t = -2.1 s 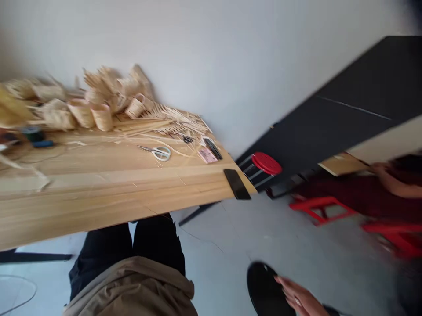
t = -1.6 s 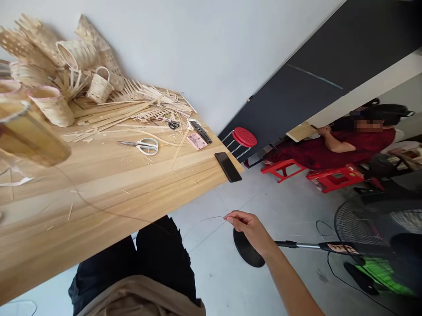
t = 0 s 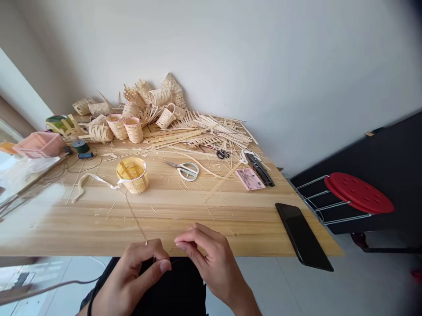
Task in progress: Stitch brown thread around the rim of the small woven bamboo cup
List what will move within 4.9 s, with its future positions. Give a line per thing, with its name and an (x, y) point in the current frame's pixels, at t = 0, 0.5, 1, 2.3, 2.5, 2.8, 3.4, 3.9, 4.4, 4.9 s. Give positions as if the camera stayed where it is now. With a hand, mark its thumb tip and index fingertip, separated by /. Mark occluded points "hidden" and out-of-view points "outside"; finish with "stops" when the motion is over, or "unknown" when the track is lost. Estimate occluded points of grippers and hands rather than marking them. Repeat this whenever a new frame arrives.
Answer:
small woven bamboo cup: (133, 175) (133, 175) (133, 175) (143, 163) (141, 163) (143, 162) (147, 168) (153, 177) stops
brown thread: (142, 230) (137, 246) (132, 242) (140, 205) (139, 205) (140, 202) (152, 199) (146, 207) (146, 214) (147, 215)
left hand: (169, 259)/(162, 276) (96, 271)/(89, 294) (134, 296)/(134, 298) (143, 172)/(146, 173) (142, 171)/(143, 170) (142, 173)/(145, 174) (144, 181)/(150, 182) (148, 190)/(153, 191) stops
right hand: (180, 241)/(175, 247) (165, 230)/(164, 238) (159, 196)/(158, 180) (155, 172)/(153, 174) (154, 173)/(153, 176) (156, 171)/(158, 175) (160, 171)/(160, 170) (158, 176)/(154, 175) (157, 180)/(153, 178) (157, 180)/(152, 176)

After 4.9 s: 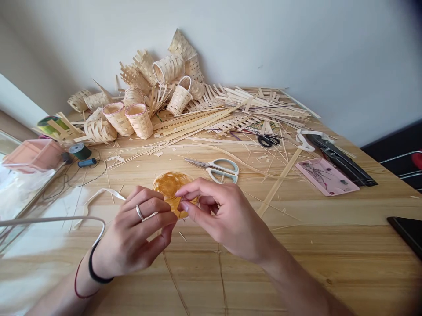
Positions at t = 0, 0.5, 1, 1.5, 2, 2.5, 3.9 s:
small woven bamboo cup: (172, 192) (171, 193) (172, 194) (172, 193) (169, 191) (167, 190) (159, 183)
brown thread: (177, 288) (177, 292) (178, 295) (179, 296) (178, 298) (177, 298) (172, 294)
left hand: (170, 218)/(178, 223) (170, 218)/(177, 224) (174, 221)/(180, 224) (173, 217)/(180, 220) (172, 216)/(179, 218) (173, 214)/(178, 218) (163, 202)/(169, 203)
right hand: (183, 202)/(174, 197) (181, 204)/(174, 191) (184, 206)/(174, 200) (182, 207)/(170, 185) (180, 201)/(176, 194) (178, 204)/(174, 197) (178, 205)/(169, 203)

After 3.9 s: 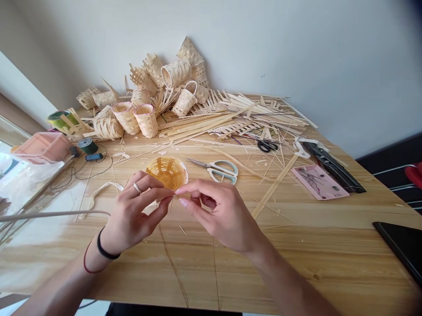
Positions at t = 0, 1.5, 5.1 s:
small woven bamboo cup: (167, 176) (142, 157) (142, 159)
brown thread: (175, 272) (170, 262) (189, 272)
left hand: (168, 194)/(175, 195) (148, 172)/(150, 175) (143, 159)/(146, 164)
right hand: (182, 197)/(174, 195) (166, 215)/(163, 221) unknown

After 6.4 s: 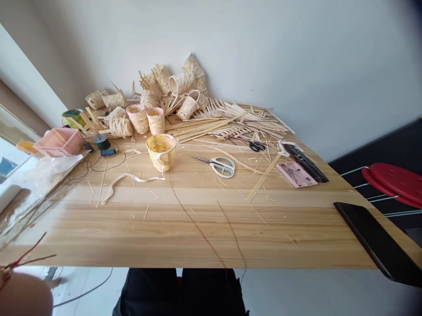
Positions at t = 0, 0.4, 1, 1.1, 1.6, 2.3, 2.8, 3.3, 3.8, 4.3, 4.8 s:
small woven bamboo cup: (162, 152) (162, 152) (162, 152) (162, 152) (168, 150) (179, 151) (182, 155) stops
brown thread: (212, 248) (212, 248) (212, 248) (212, 248) (212, 248) (212, 248) (198, 226) (204, 216) (212, 206) (213, 211) (215, 213)

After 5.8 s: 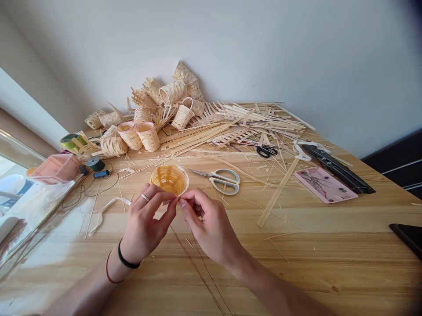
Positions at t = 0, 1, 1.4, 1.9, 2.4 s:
brown thread: (198, 272) (198, 280) stops
right hand: (180, 202)/(179, 209) (184, 192)/(184, 202) (182, 196)/(183, 206) (182, 195)/(183, 206) (184, 195)/(184, 196)

